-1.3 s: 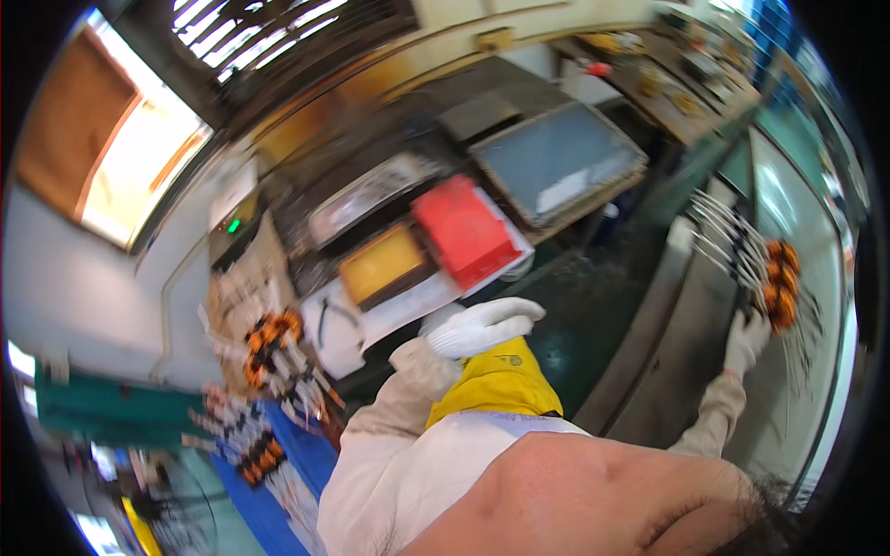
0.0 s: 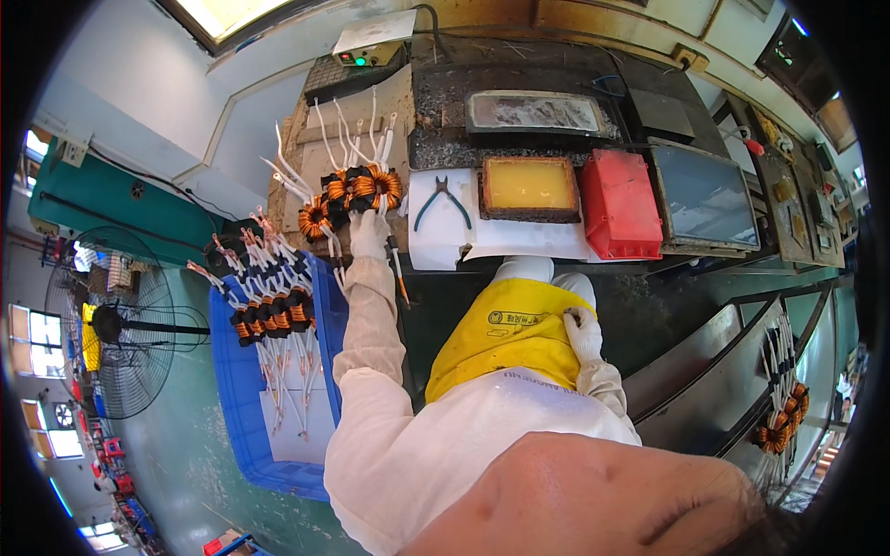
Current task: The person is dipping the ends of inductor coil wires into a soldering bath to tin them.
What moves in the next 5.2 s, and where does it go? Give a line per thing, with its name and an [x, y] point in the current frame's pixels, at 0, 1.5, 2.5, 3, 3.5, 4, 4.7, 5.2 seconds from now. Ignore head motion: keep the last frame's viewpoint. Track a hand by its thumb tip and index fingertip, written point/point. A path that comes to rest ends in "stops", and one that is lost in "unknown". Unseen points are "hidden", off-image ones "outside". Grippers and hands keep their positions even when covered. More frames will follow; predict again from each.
copper toroidal inductor coil with white leads: [373, 188] [377, 187] [495, 221] [653, 322] [672, 221] [659, 197] stops
left hand: [374, 209]/[371, 206] [387, 217]/[380, 222] [468, 258]/[470, 224] [549, 324]/[558, 315] [508, 269]/[523, 256] [561, 291]/[568, 283] [575, 307]/[579, 302] [591, 275]/[597, 270]
right hand: [569, 316]/[571, 313] [564, 316]/[567, 312] [587, 283]/[579, 269] [629, 326]/[625, 317] [658, 235]/[669, 203] [653, 215]/[663, 182] [649, 214]/[658, 179] [647, 211]/[657, 179]

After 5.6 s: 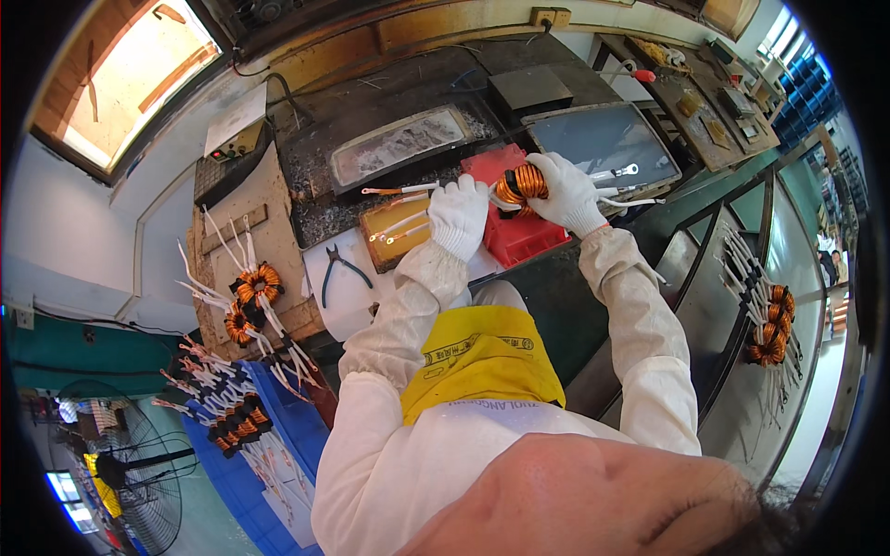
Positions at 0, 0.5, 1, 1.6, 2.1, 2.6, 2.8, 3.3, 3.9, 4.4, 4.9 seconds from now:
left hand: [482, 199]/[480, 193] [485, 203]/[481, 195] [486, 201]/[485, 191] [483, 202]/[480, 197] [485, 202]/[482, 196] [445, 187]/[441, 170] [408, 198]/[400, 191] [452, 197]/[448, 185] [485, 193]/[478, 190] stops

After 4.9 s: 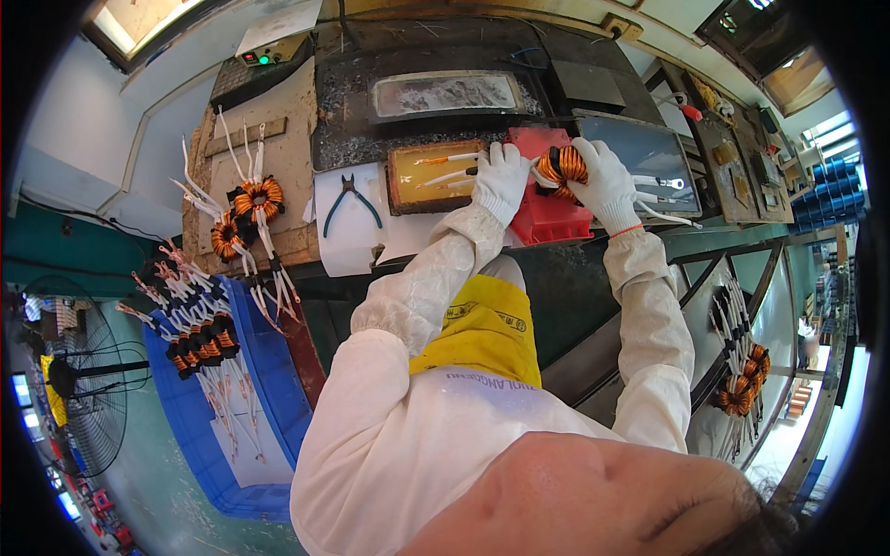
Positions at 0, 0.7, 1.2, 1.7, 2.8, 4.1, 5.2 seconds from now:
copper toroidal inductor coil with white leads: [562, 167] [555, 165] [555, 165] [562, 167] [557, 149] [549, 135] [545, 131]
left hand: [521, 171]/[516, 165] [518, 172]/[513, 167] [516, 173]/[513, 168] [519, 172]/[516, 165] [526, 133]/[522, 130] [531, 117]/[527, 113] [526, 120]/[527, 119]
right hand: [575, 181]/[577, 146] [571, 179]/[571, 146] [570, 177]/[571, 145] [575, 182]/[578, 148] [559, 163]/[580, 136] [558, 152]/[565, 116] [555, 145]/[561, 112]

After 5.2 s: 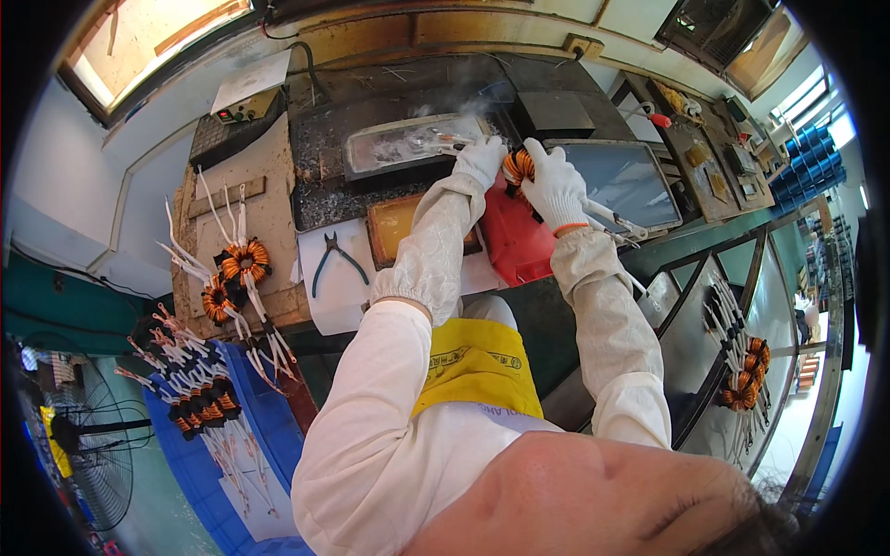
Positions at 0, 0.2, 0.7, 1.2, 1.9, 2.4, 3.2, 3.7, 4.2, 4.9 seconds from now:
copper toroidal inductor coil with white leads: [519, 167] [518, 166] [520, 167] [522, 169] [517, 166] [522, 172] [527, 174] [539, 177] [554, 200] [551, 202]
left hand: [499, 158]/[500, 156] [500, 156]/[500, 151] [503, 158]/[502, 152] [502, 159]/[501, 152] [498, 155]/[497, 150] [501, 158]/[500, 155] [503, 180]/[504, 160] [513, 271]/[527, 254] stops

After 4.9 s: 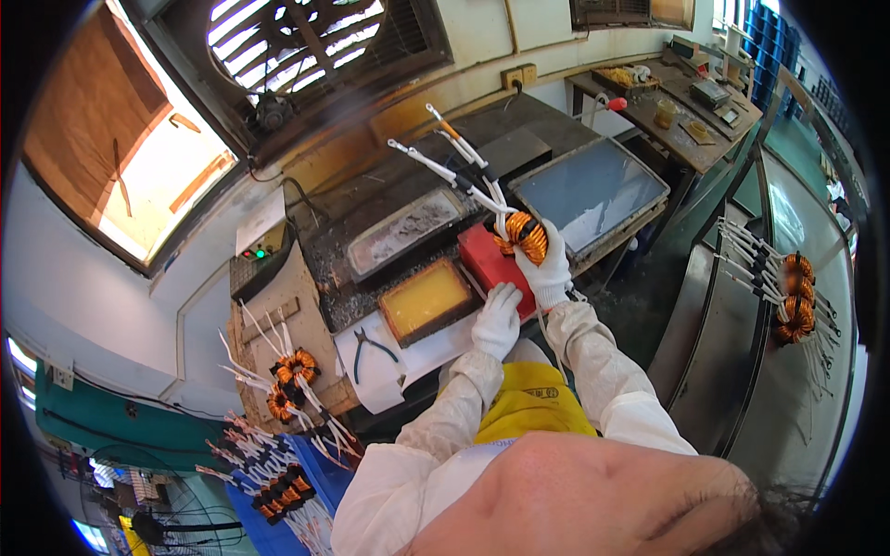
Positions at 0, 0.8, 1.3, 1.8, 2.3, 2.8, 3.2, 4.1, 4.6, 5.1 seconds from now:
left hand: [514, 312]/[520, 294] [513, 311]/[519, 294] [511, 311]/[517, 293] [509, 312]/[516, 293] [509, 312]/[515, 294] [511, 309]/[516, 291] [503, 257]/[510, 233] [547, 241]/[549, 218] [555, 240]/[555, 227] [555, 243]/[554, 227]

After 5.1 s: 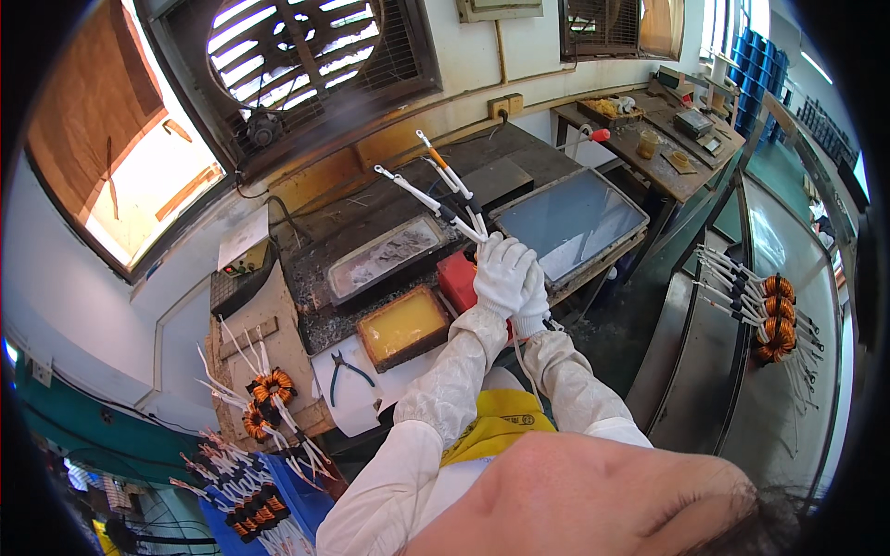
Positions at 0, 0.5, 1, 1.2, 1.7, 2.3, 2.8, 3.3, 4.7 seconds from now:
copper toroidal inductor coil with white leads: [508, 264] [507, 265] [508, 265] [507, 265] [507, 266] [507, 266] [507, 266] [500, 267] [580, 237]
right hand: [509, 277]/[520, 259] [510, 278]/[522, 261] [512, 279]/[522, 263] [510, 279]/[521, 262] [512, 278]/[524, 261] [512, 278]/[523, 262] [511, 279]/[522, 262] [497, 283]/[525, 259] [590, 257]/[592, 217]

